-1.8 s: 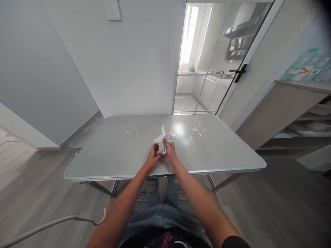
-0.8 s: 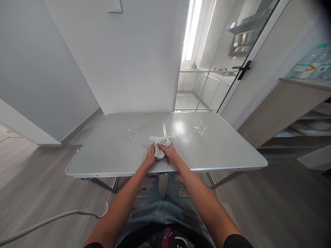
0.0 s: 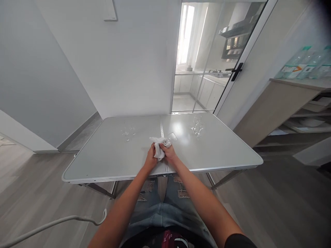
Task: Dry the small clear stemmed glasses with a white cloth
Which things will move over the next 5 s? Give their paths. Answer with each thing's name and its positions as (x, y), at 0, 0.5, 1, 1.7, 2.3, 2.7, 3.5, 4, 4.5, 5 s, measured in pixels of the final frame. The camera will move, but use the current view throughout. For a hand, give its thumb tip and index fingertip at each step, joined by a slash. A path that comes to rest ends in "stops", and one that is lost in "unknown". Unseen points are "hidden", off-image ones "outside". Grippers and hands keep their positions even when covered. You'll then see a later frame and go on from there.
white cloth: (160, 147) (159, 149) (159, 147) (158, 149) (160, 152) (158, 159) (166, 143) (158, 144) stops
small clear stemmed glass: (170, 139) (169, 139) (169, 139) (168, 139) (162, 139) (153, 144) (143, 144) (148, 147) stops
left hand: (160, 151)/(160, 144) (156, 147)/(158, 145) (157, 147)/(158, 144) (155, 146)/(158, 148) (151, 146)/(151, 143) (151, 146)/(154, 141) (147, 144)/(141, 140) (154, 146)/(151, 145) stops
right hand: (161, 144)/(160, 143) (159, 144)/(159, 145) (161, 143)/(161, 143) (158, 145)/(157, 147) (161, 142)/(160, 145) (156, 149)/(155, 151) (171, 141)/(170, 141) (158, 146)/(157, 142) (156, 148)/(155, 144) (157, 148)/(157, 145)

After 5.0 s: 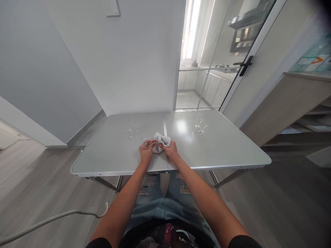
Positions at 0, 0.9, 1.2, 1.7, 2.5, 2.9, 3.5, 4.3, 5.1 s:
white cloth: (161, 141) (160, 142) (159, 147) (160, 138) (170, 154) (163, 156) (181, 145) (207, 141) (191, 152)
small clear stemmed glass: (151, 143) (151, 144) (149, 144) (152, 138) (152, 140) (159, 139) (179, 133) (206, 128) (205, 132)
left hand: (156, 143)/(153, 142) (157, 143)/(155, 142) (153, 141)/(152, 141) (157, 143)/(156, 142) (157, 143)/(156, 142) (160, 145)/(160, 143) (161, 144)/(158, 138) (159, 142)/(159, 143) (145, 140)/(146, 141)
right hand: (159, 145)/(160, 142) (158, 146)/(158, 143) (158, 146)/(159, 146) (158, 145)/(155, 142) (166, 142)/(167, 149) (159, 145)/(159, 144) (175, 137)/(176, 136) (207, 132)/(208, 131) (197, 149)/(197, 147)

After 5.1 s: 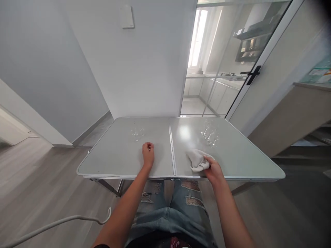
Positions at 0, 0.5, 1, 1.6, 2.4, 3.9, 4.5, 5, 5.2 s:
white cloth: (198, 160) (175, 149) (177, 148) (179, 146) (178, 153) (178, 163) (178, 147) (177, 158) (176, 156)
small clear stemmed glass: (136, 135) (135, 136) (133, 134) (167, 145) (172, 154) (175, 161) (174, 149) (172, 155) (174, 154)
left hand: (151, 144)/(151, 145) (140, 139)/(134, 136) (136, 137)/(136, 136) (166, 150)/(166, 145) (168, 157)/(169, 157) (170, 163)/(160, 168) (169, 152)/(168, 154) (168, 153)/(162, 160) (170, 153)/(163, 160)
right hand: (204, 156)/(204, 154) (181, 147)/(181, 139) unknown

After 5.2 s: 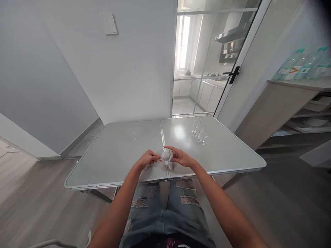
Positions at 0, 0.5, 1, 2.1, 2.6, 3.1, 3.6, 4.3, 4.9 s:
white cloth: (168, 158) (169, 153) (166, 152) (166, 151) (167, 148) (170, 151) (171, 148) (167, 153) (170, 153)
small clear stemmed glass: (164, 156) (164, 153) (163, 151) (162, 150) (164, 149) (166, 148) (167, 147) (163, 154) (167, 154)
left hand: (162, 156)/(156, 163) (160, 155)/(161, 155) (160, 151)/(157, 157) (159, 151)/(154, 157) (160, 152)/(160, 152) (163, 148)/(161, 155) (163, 150)/(161, 154) (161, 153)/(160, 160) (165, 158)/(165, 156)
right hand: (171, 161)/(165, 147) (167, 152)/(166, 144) (166, 152)/(163, 143) (165, 154)/(163, 142) (166, 152)/(166, 142) (170, 148)/(170, 137) (170, 147)/(170, 138) (169, 159)/(163, 147) (168, 148)/(169, 142)

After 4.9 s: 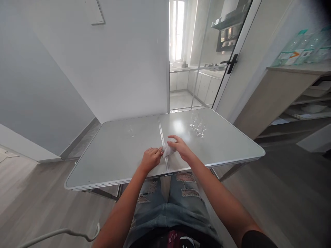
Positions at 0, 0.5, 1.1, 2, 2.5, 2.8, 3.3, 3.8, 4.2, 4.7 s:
white cloth: (169, 148) (168, 144) (168, 139) (167, 143) (169, 143) (169, 141) (169, 141) (169, 143) (171, 140) (167, 142)
small clear stemmed glass: (165, 149) (167, 143) (163, 142) (164, 146) (166, 145) (166, 145) (167, 145) (166, 146) (168, 145) (164, 145)
left hand: (163, 154)/(164, 152) (164, 147)/(164, 155) (161, 148)/(160, 157) (163, 151)/(161, 157) (164, 150)/(164, 158) (164, 150)/(164, 157) (165, 147)/(166, 155) (166, 150)/(164, 158) (166, 148)/(167, 154) (163, 150)/(162, 155)

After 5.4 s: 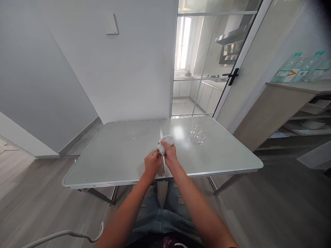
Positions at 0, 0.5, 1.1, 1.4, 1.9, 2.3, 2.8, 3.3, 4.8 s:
white cloth: (165, 144) (163, 144) (164, 146) (166, 143) (167, 144) (173, 146) (161, 152) (164, 151) (160, 151)
small clear stemmed glass: (162, 147) (161, 146) (160, 146) (160, 145) (159, 152) (153, 145) (158, 149) (164, 145) (167, 144)
left hand: (161, 154)/(161, 157) (161, 150)/(158, 156) (159, 148)/(157, 158) (155, 150)/(156, 158) (163, 156)/(161, 152) (152, 150)/(152, 154) (157, 149)/(158, 155) (161, 155)/(158, 153) (160, 157)/(160, 154)
right hand: (162, 142)/(163, 141) (163, 146)/(161, 143) (160, 149)/(158, 146) (163, 142)/(164, 140) (165, 141)/(165, 142) (174, 141)/(168, 143) (160, 150)/(155, 148) (161, 147)/(159, 149) (160, 151)/(160, 151)

